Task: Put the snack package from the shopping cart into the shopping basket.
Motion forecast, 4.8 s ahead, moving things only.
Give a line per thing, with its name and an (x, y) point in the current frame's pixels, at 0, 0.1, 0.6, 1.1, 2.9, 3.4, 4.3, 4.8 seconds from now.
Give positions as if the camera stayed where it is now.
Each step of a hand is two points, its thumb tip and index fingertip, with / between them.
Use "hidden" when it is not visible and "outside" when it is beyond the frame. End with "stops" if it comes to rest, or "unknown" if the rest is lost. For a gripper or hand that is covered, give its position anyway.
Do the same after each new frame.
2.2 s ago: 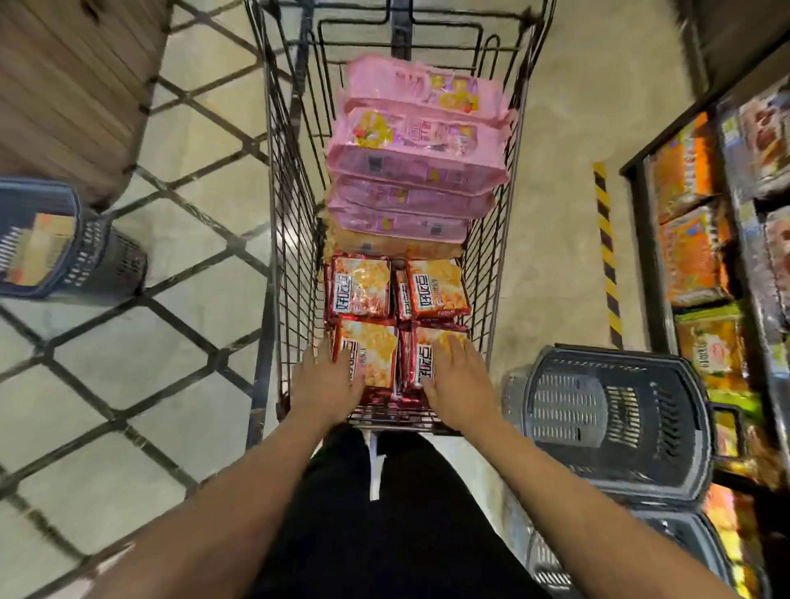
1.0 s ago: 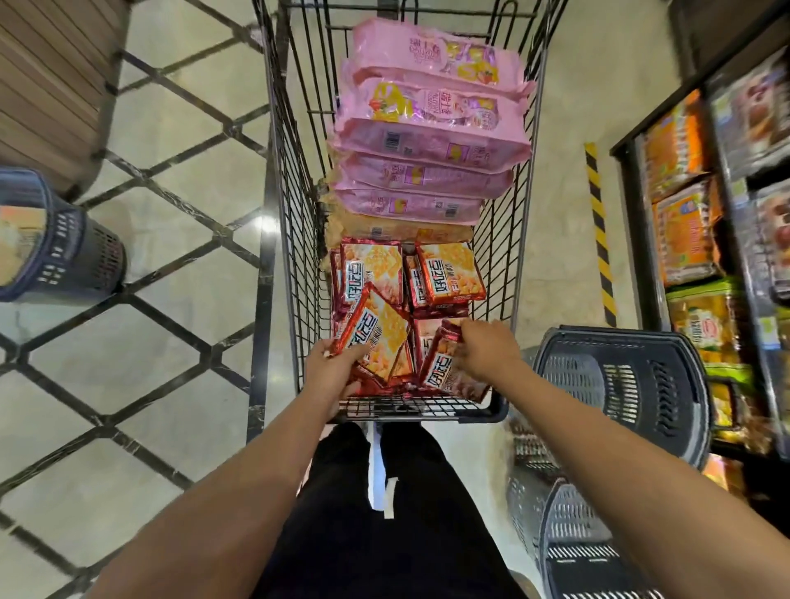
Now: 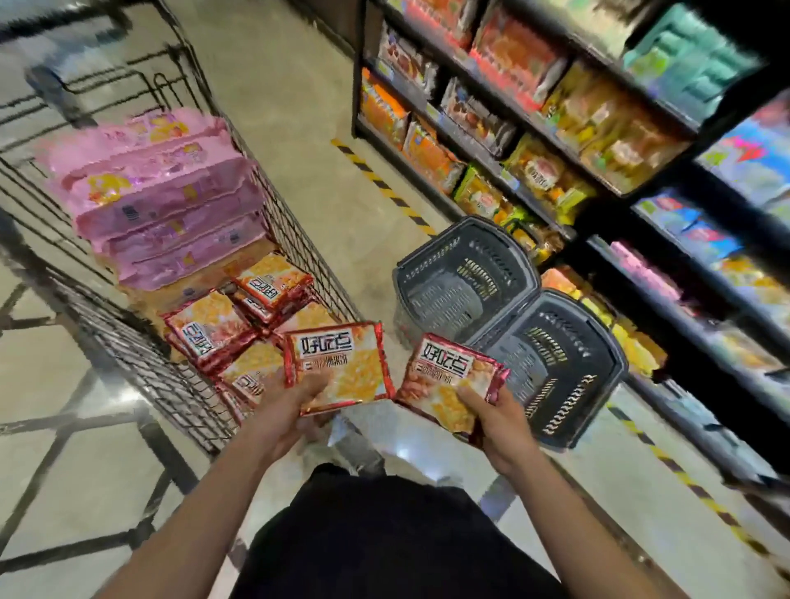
red and orange biscuit packet: (338, 366) (384, 368) (539, 391) (553, 362) (495, 378) stops
dark red biscuit packet: (451, 384) (491, 397) (656, 465) (640, 411) (524, 369) stops
left hand: (331, 380)/(323, 372) (375, 380)/(369, 370) (535, 398)/(521, 385) (551, 363)/(537, 355) (489, 373)/(485, 363) (560, 346)/(555, 331) (644, 337)/(616, 302) (549, 397)/(507, 362)
right hand: (457, 392)/(460, 381) (500, 405)/(501, 396) (664, 470)/(666, 466) (644, 407)/(647, 412) (530, 375)/(538, 372) (579, 353)/(583, 352) (687, 363)/(678, 347) (591, 403)/(575, 365)

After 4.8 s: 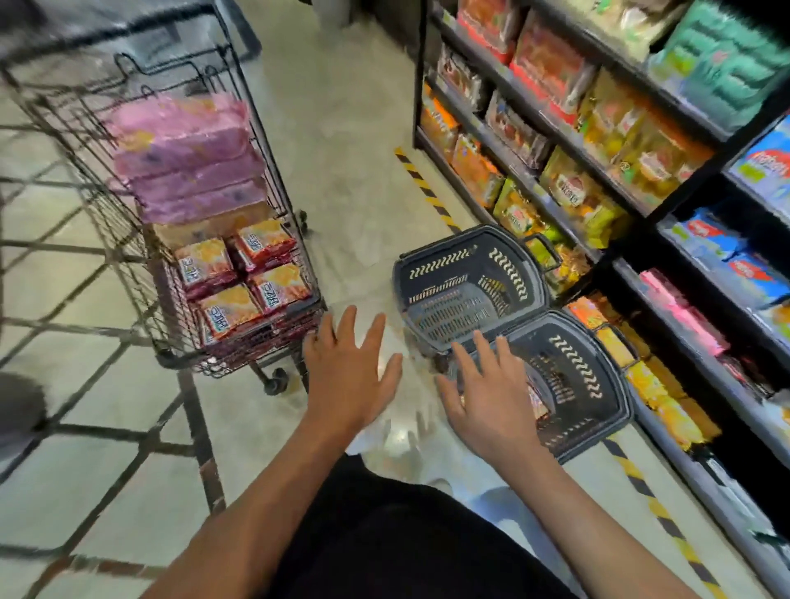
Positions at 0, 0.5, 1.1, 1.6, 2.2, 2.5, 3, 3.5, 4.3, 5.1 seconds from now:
red and orange biscuit packet: (228, 311) (228, 311) (228, 311) (228, 311) (239, 309) (231, 304) (194, 301) (168, 283) (321, 414) (471, 394)
dark red biscuit packet: (280, 288) (280, 288) (280, 288) (280, 288) (278, 288) (277, 291) (253, 274) (254, 288) (403, 530) (542, 525)
left hand: (397, 354)/(379, 317) (236, 342)/(231, 326) (201, 304)/(195, 293) (227, 314)/(206, 313) (242, 300)/(220, 325) (228, 307)/(217, 314) (177, 297)/(175, 301) (150, 287)/(164, 283) (302, 419)/(318, 404) (467, 392)/(472, 383)
right hand: (440, 373)/(455, 344) (267, 336)/(294, 320) (238, 290)/(254, 267) (275, 297)/(279, 273) (273, 306)/(277, 270) (274, 297)/(283, 272) (251, 272)/(271, 271) (259, 286)/(268, 294) (421, 558)/(418, 550) (551, 544)/(543, 548)

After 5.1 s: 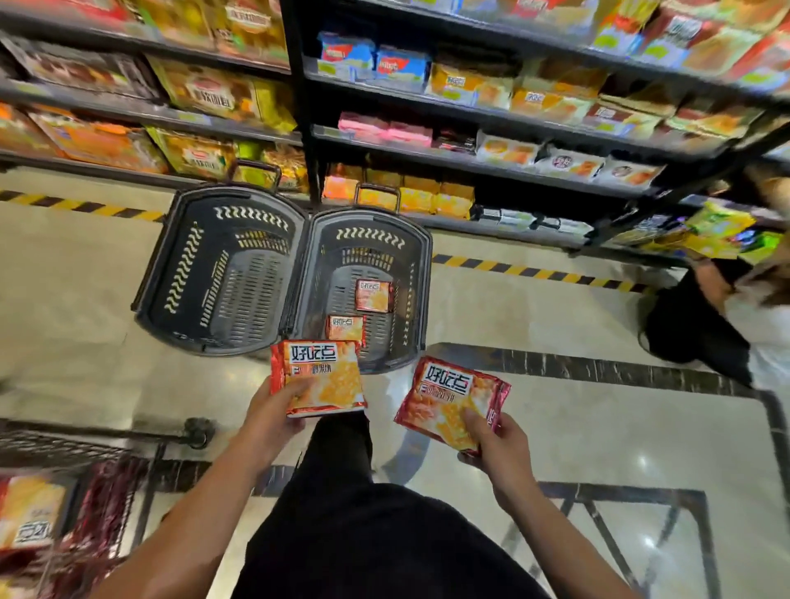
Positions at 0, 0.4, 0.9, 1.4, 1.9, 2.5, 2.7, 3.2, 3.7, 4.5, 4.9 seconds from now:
red and orange biscuit packet: (318, 377) (324, 314) (344, 316) (344, 323) stops
dark red biscuit packet: (452, 403) (421, 321) (384, 291) (373, 294) stops
left hand: (314, 382)/(309, 369) (322, 314)/(315, 310) (349, 312)/(334, 316) (341, 325)/(334, 324) (342, 322)/(337, 317) (338, 293)/(324, 279) (346, 294)/(326, 273) (345, 355)/(300, 336) (253, 579)/(193, 568) outside outside
right hand: (467, 409)/(465, 415) (427, 318)/(430, 317) (386, 288)/(391, 289) (373, 291)/(386, 292) (377, 293)/(389, 284) (376, 288)/(383, 270) (381, 297)/(389, 275) (399, 343)/(391, 300) (314, 492)/(287, 438) outside outside

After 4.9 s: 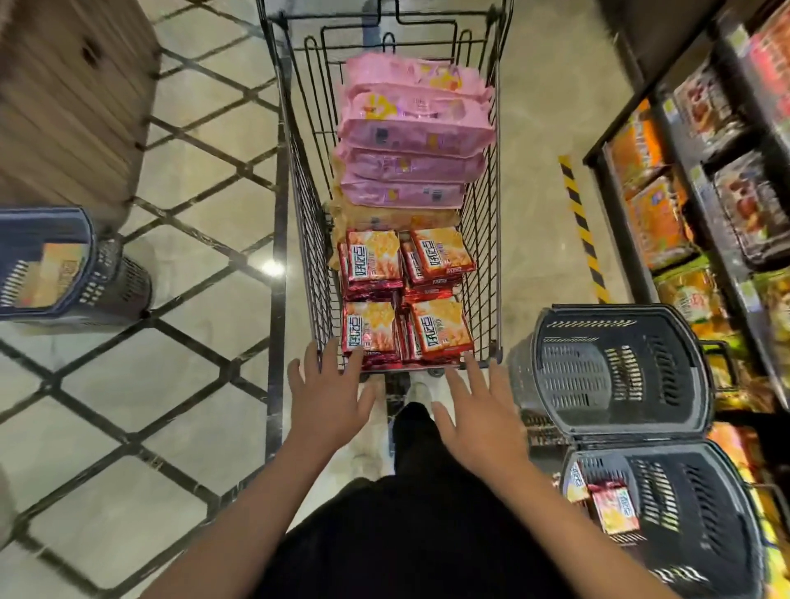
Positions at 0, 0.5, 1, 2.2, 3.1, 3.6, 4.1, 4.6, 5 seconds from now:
dark red biscuit packet: (369, 327) (369, 327) (371, 327) (356, 317) (531, 572) outside outside (657, 528) (604, 500)
red and orange biscuit packet: (439, 326) (439, 326) (433, 325) (460, 338) outside outside outside outside (647, 535)
left hand: (368, 386)/(353, 358) (380, 330)/(361, 319) (383, 328)/(345, 342) (343, 324)/(349, 324) (517, 537)/(520, 532) outside (716, 582)/(692, 561) (659, 523)/(650, 515) (607, 495)/(601, 484)
right hand: (437, 402)/(452, 371) (441, 341)/(443, 316) (435, 343)/(431, 298) (473, 336)/(496, 332) outside outside outside outside (663, 539)/(668, 553)

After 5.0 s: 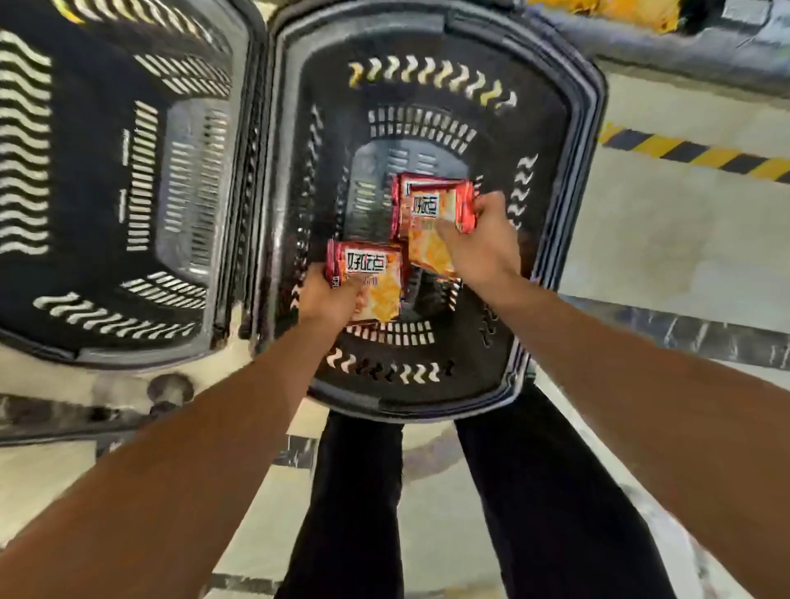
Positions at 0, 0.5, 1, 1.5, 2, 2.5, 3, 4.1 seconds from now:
red and orange biscuit packet: (439, 227) (439, 208) (440, 202) (434, 199) stops
left hand: (360, 270)/(343, 268) (356, 260)/(351, 259) (370, 272)/(341, 252) (331, 333)/(278, 249) unknown
right hand: (445, 216)/(472, 211) (458, 199)/(477, 189) (446, 237)/(473, 195) (476, 317)/(511, 242) unknown

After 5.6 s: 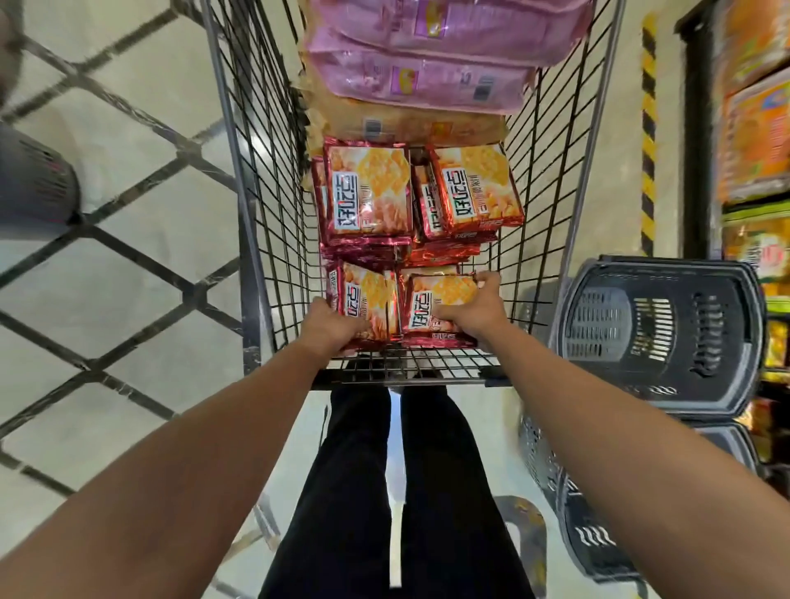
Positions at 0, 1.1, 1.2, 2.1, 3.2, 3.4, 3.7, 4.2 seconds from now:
dark red biscuit packet: (364, 303) (353, 291) (387, 311) outside (696, 545) (657, 517) (602, 471) (574, 443)
dark red biscuit packet: (439, 304) (496, 388) (526, 425) outside outside (705, 576) (646, 506) (619, 475)
left hand: (373, 325)/(343, 312) (334, 325)/(300, 305) (361, 341)/(333, 319) outside (698, 545)/(689, 517) (655, 516)/(652, 494) (602, 472)/(597, 452) (574, 436)/(566, 424)
right hand: (424, 315)/(470, 280) (513, 428)/(523, 410) (532, 469)/(537, 448) outside outside (690, 581)/(698, 581) (636, 509)/(639, 513) (610, 483)/(600, 486)

